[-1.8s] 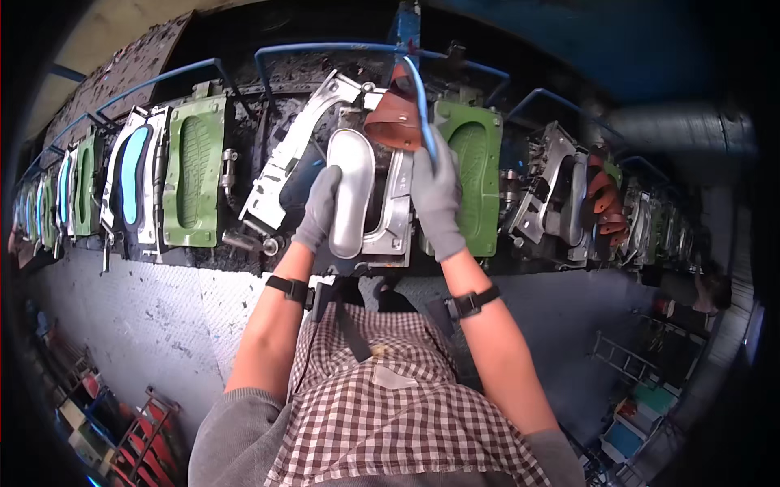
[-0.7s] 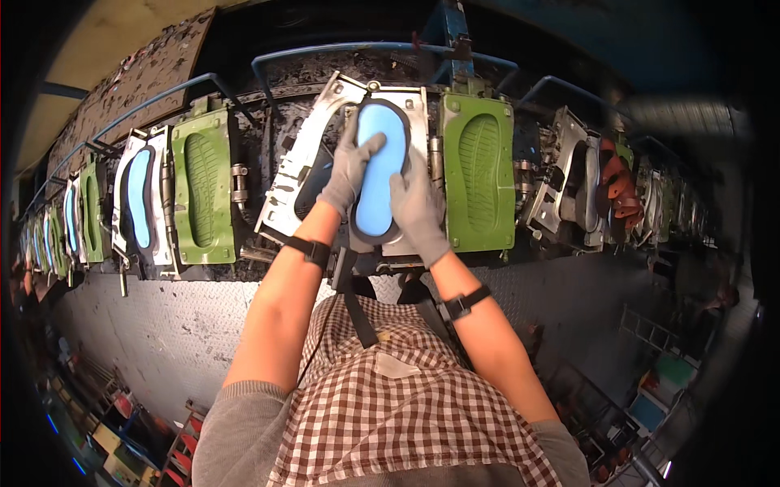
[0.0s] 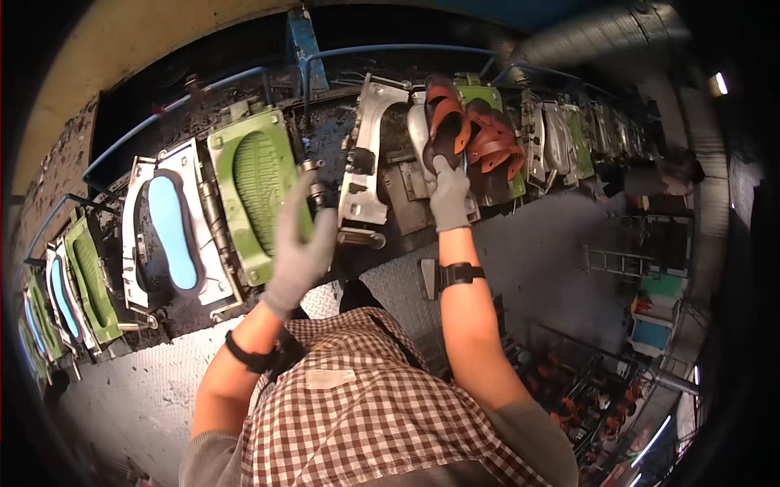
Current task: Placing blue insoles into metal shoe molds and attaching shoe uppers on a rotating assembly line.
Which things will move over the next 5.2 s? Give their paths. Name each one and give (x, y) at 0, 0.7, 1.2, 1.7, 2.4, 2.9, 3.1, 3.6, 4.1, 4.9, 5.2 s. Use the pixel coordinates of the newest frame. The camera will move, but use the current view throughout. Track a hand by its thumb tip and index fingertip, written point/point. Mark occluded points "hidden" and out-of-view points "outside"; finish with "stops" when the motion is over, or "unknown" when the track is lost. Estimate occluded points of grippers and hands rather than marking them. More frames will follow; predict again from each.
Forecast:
brown sandal upper with blue insole: (446, 124) (434, 122) (416, 174) (423, 173) (433, 154) stops
brown sandal upper with blue insole: (485, 146) (485, 146) (485, 146) (485, 146) (475, 124) (564, 139) (551, 143) (563, 128) (566, 129) (572, 131) (572, 134)
brown sandal upper with blue insole: (508, 158) (508, 158) (508, 158) (508, 158) (492, 152) (596, 141) stops
silver metal shoe last: (420, 136) (424, 190) hidden hidden hidden hidden hidden hidden hidden hidden hidden
left hand: (321, 213)/(309, 175) (422, 182)/(412, 172) (426, 237)/(418, 220) (416, 159)/(389, 139) (469, 149)/(454, 121) (559, 151)/(554, 139) (540, 191)/(539, 185) (530, 193)/(529, 179) (519, 195)/(517, 184) (544, 144)/(524, 138) (540, 124)/(525, 128)
right hand: (438, 152)/(440, 161) (429, 166)/(422, 157) (436, 225)/(428, 212) (429, 188)/(432, 170) (511, 170)/(515, 156) (588, 164)/(587, 143) (564, 166)/(559, 164) (564, 156)/(556, 154) (558, 151)/(555, 144) (578, 155)/(574, 145) (571, 166)/(575, 154)

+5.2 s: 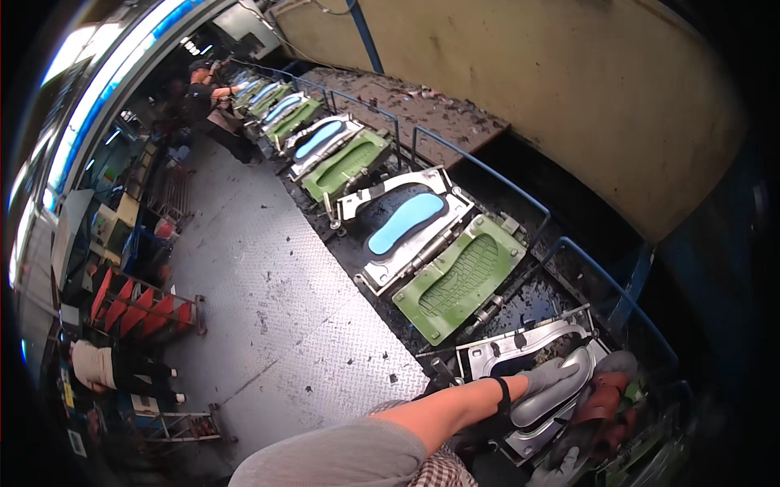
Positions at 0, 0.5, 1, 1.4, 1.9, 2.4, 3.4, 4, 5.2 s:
brown sandal upper with blue insole: (597, 412) (565, 355) (538, 374) (524, 378) (550, 380) (552, 390) stops
brown sandal upper with blue insole: (619, 432) (619, 432) (619, 432) (619, 432) (619, 432) (619, 432) hidden (646, 475) (635, 476)
silver metal shoe last: (552, 387) (512, 404) hidden hidden hidden hidden hidden hidden hidden
silver metal shoe last: hidden hidden hidden (628, 469) (628, 469) (628, 469) (620, 458) (585, 481) hidden
left hand: (578, 366)/(569, 367) (544, 383)/(543, 372) (502, 382)/(517, 398) (540, 360)/(537, 350) (566, 361)/(566, 341) (564, 432)/(585, 411) (630, 460)/(628, 446) outside/(582, 484) (611, 464)/(615, 450)
right hand: (555, 449)/(576, 442) (554, 394)/(562, 378) (496, 407)/(511, 391) (533, 392)/(545, 383) (558, 390)/(580, 378) (580, 463)/(596, 460) outside (602, 481)/(607, 472) outside/(621, 486)

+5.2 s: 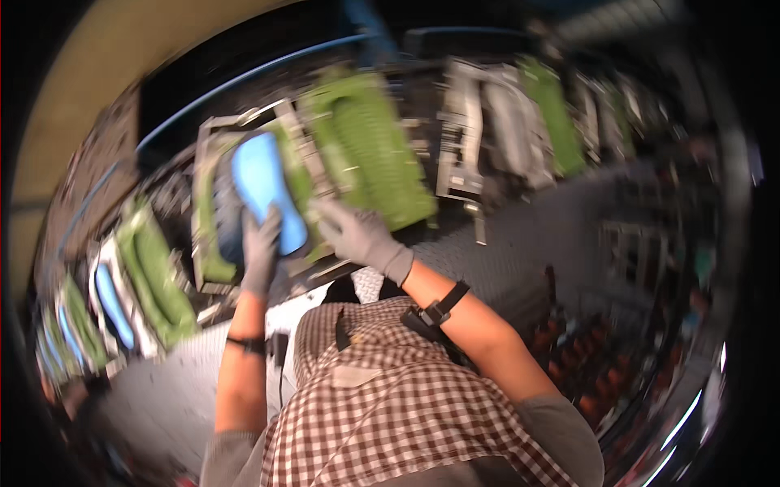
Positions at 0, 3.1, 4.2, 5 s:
brown sandal upper with blue insole: (267, 192) (115, 237) stops
brown sandal upper with blue insole: hidden (632, 121) (508, 135) (445, 178)
left hand: (273, 211)/(261, 198) (626, 147)/(616, 137) (482, 186)/(458, 166) (348, 356)/(335, 351)
right hand: (322, 224)/(314, 204) (603, 145)/(594, 135) (487, 201)/(472, 170) (443, 198)/(441, 174)

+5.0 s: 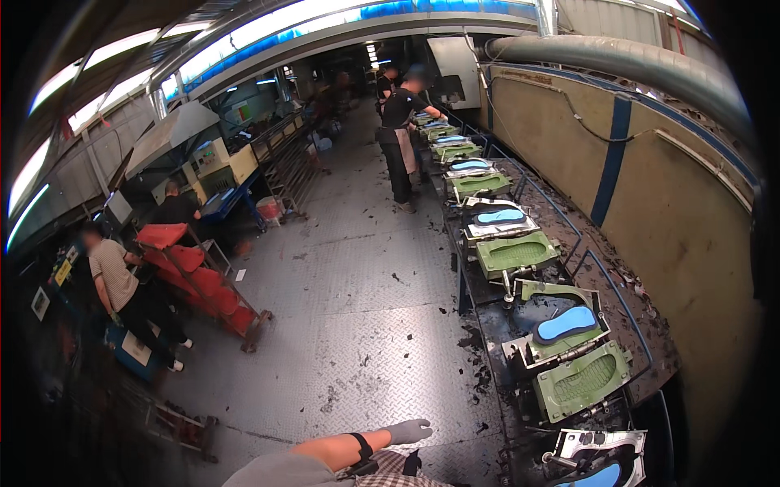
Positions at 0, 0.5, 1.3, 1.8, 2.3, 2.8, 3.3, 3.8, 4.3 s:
brown sandal upper with blue insole: (594, 476) (594, 476) (578, 428) (562, 414) (553, 411) (566, 416) (588, 432) stops
left hand: (433, 431)/(428, 424) (418, 421)/(414, 415) (511, 426)/(520, 425) (546, 394)/(555, 388) (572, 411)/(564, 407) (573, 426)/(580, 421) (582, 440)/(585, 418) (567, 476)/(583, 454) outside
right hand: outside/(570, 486) (554, 469)/(570, 467) (550, 441)/(562, 441) (577, 435)/(578, 439) (550, 440)/(558, 441) (547, 440)/(550, 449) (574, 460)/(585, 463) unknown

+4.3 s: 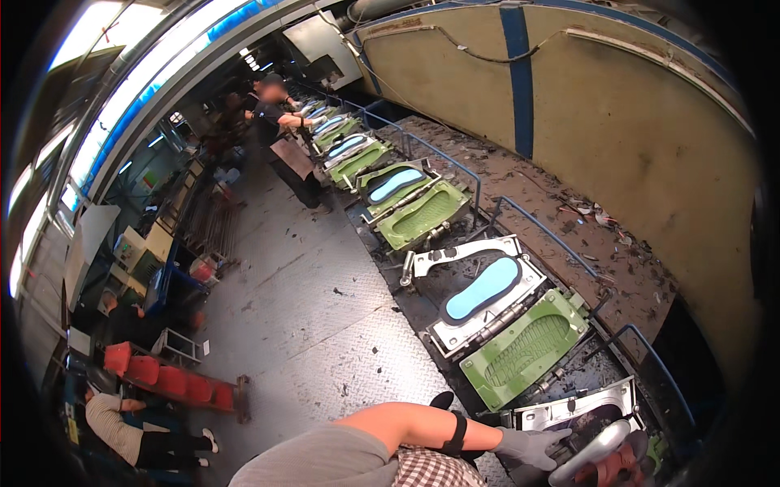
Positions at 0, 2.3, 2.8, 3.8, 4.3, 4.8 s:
brown sandal upper with blue insole: (613, 466) (584, 447) (589, 447) (563, 458) (588, 450) (595, 457)
silver metal shoe last: (590, 453) (534, 473) (542, 465) hidden hidden hidden
left hand: (550, 463)/(570, 431) (528, 486)/(536, 469) (532, 480)/(538, 459) (570, 446)/(571, 430) (600, 440)/(603, 411) outside/(620, 470)
right hand: (586, 479)/(589, 485) (547, 466)/(553, 456) (559, 458)/(563, 449) (555, 471)/(576, 462) (587, 459)/(607, 446) outside

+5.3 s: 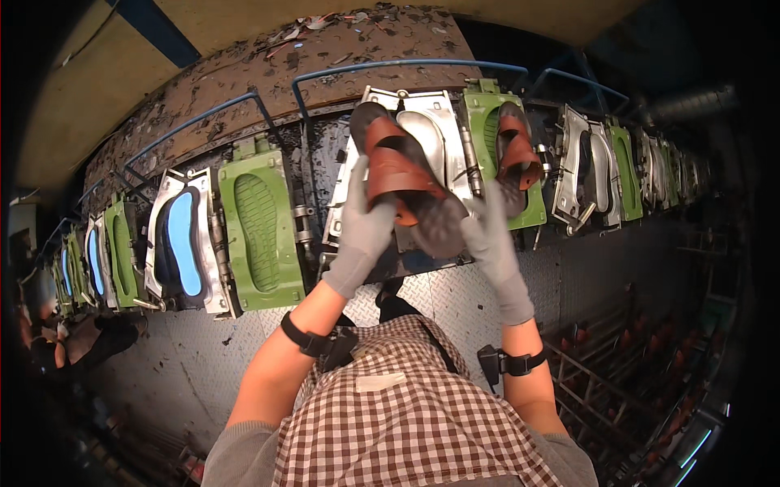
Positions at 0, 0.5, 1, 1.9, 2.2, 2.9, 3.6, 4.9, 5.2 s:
brown sandal upper with blue insole: (402, 177) (473, 121) (404, 195) (432, 160) (435, 159) (435, 159) (435, 159) hidden hidden
brown sandal upper with blue insole: (516, 156) (516, 156) (516, 156) (516, 156) (522, 151) (638, 156) (608, 182) (675, 204) hidden
silver metal shoe last: (424, 140) (417, 172) hidden hidden hidden hidden hidden hidden hidden
silver metal shoe last: (601, 173) (601, 173) (601, 173) (601, 173) (601, 173) (583, 171) hidden hidden hidden
left hand: (388, 198)/(370, 162) (396, 146)/(409, 151) (367, 213)/(392, 208) (432, 157)/(394, 144) (506, 180)/(477, 147) (590, 173)/(579, 167) (589, 230)/(581, 224) (666, 207)/(667, 193) (694, 238)/(698, 232)
right hand: (465, 214)/(488, 185) (485, 158)/(483, 142) (416, 259)/(411, 237) (459, 169)/(459, 146) (535, 192)/(541, 169) (637, 177)/(635, 170) (601, 229)/(596, 219) (667, 265)/(667, 263) (676, 314)/(676, 315)

